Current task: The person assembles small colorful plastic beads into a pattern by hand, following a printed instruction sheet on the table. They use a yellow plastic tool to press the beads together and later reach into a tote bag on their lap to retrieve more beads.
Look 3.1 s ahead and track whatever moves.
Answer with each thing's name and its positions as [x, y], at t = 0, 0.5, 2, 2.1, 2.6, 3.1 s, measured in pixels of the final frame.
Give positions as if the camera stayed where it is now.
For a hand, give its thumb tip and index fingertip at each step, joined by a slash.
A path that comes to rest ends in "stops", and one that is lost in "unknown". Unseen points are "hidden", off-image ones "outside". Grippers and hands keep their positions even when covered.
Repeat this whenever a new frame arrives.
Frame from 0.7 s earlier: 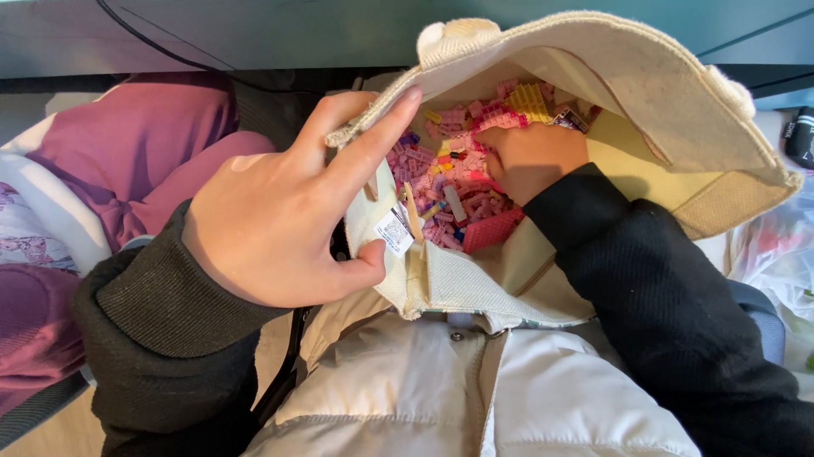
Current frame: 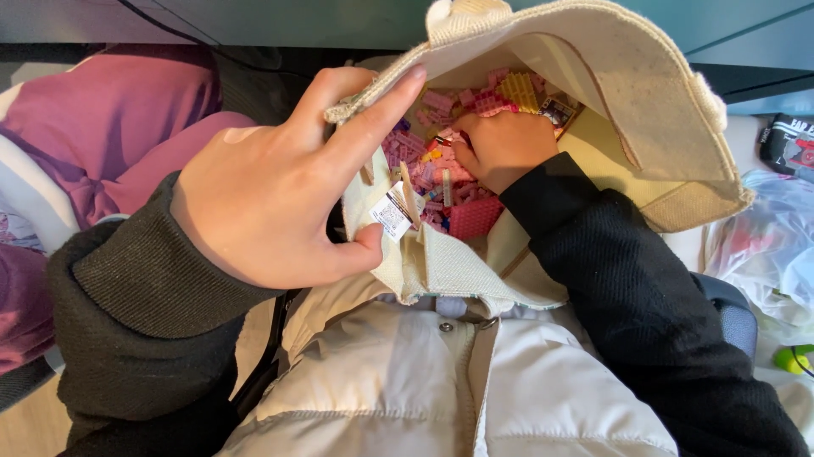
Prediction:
cream canvas tote bag: [534, 159] [543, 159] [556, 153] [556, 154] [556, 154] [553, 163]
right hand: [455, 141]/[460, 129] [444, 138]/[434, 144] [463, 169]/[461, 140] [466, 149]/[520, 98] [471, 139]/[500, 133] [458, 127]/[463, 75]

